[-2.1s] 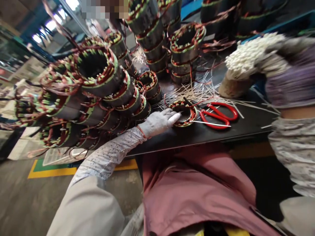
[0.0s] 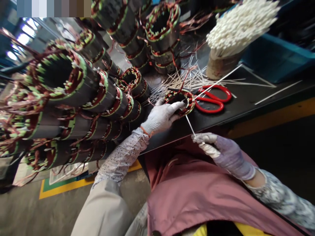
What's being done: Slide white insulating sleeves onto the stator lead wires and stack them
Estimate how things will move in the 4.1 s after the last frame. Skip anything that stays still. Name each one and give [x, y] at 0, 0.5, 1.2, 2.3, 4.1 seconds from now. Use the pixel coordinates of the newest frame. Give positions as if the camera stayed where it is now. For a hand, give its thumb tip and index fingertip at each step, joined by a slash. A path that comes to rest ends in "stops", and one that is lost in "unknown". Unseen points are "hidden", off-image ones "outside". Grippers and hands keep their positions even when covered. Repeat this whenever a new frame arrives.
copper-wound stator ring: [179, 103] [179, 102] [180, 101] [178, 102] [173, 100]
thin white sleeve: [190, 126] [191, 127] [190, 122] [184, 118] hidden
left hand: [178, 115]/[183, 104] [176, 114]/[183, 103] [174, 112]/[182, 102] [180, 112]/[187, 110] [171, 114]/[180, 107]
right hand: [202, 144]/[196, 141] [199, 143]/[193, 141] [194, 130]/[190, 129] [183, 116]/[184, 119] [187, 69]/[183, 84]

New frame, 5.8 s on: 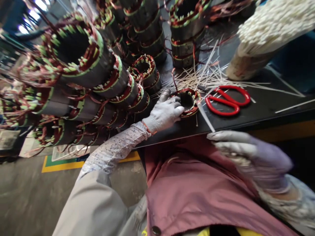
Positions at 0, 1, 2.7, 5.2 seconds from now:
copper-wound stator ring: [186, 103] [186, 102] [184, 101] [136, 46]
red-handled scissors: [224, 100] [224, 100] [224, 100] [238, 112]
thin white sleeve: [206, 118] [190, 117] [193, 121] hidden
left hand: [179, 119]/[182, 114] [185, 111]/[188, 98] [183, 115]/[186, 103] [152, 56]/[146, 23]
right hand: [224, 144]/[214, 142] [191, 122]/[189, 121] unknown

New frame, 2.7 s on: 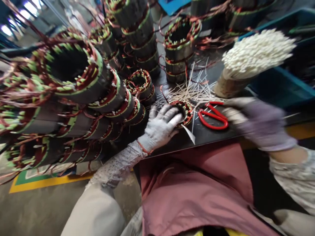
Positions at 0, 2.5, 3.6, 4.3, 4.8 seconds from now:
copper-wound stator ring: [180, 114] [134, 62] [134, 72] stops
copper-wound stator ring: [181, 37] [181, 37] [196, 82] [173, 129] [171, 126]
red-handled scissors: [213, 115] [230, 125] [218, 118] [221, 118] [221, 118]
left hand: [179, 127]/[182, 116] [149, 72]/[143, 42] [194, 107]/[203, 73] [147, 123]/[157, 124] [176, 147]/[180, 127]

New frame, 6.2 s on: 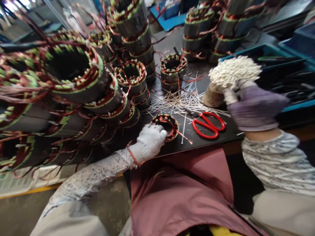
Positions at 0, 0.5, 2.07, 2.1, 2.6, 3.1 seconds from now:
thin white sleeve: hidden hidden [185, 144] [185, 144] [179, 153] [175, 142]
left hand: [165, 142]/[164, 137] [171, 138]/[171, 125] [163, 141]/[164, 130] [163, 141]/[164, 127] [167, 140]/[170, 124] [169, 136]/[173, 131]
right hand: [224, 91]/[234, 94] [218, 107]/[215, 102] unknown

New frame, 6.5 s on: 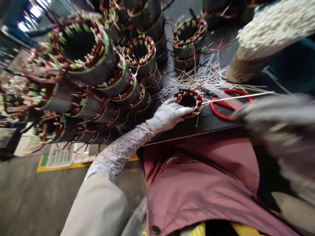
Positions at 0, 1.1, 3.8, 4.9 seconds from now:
thin white sleeve: hidden [200, 128] [233, 97] [233, 97]
thin white sleeve: hidden hidden [213, 120] [199, 128]
left hand: [183, 118]/[191, 111] [186, 116]/[191, 105] [182, 118]/[190, 112] [186, 116]/[194, 103]
right hand: [227, 136]/[218, 133] [212, 147]/[206, 143] [229, 154]/[218, 151] [213, 153]/[208, 143]

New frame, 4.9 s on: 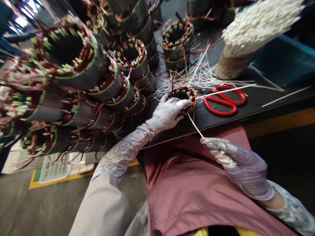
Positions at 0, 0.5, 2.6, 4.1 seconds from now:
copper-wound stator ring: [182, 100] [182, 100] [181, 100] [177, 106]
red-handled scissors: [221, 99] [221, 99] [221, 99] [225, 124]
thin white sleeve: [196, 127] [186, 113] [202, 116] hidden
left hand: [182, 115]/[189, 102] [183, 115]/[187, 100] [179, 120]/[180, 101] [179, 122]/[179, 112]
right hand: [213, 150]/[207, 140] [191, 129]/[186, 128] unknown

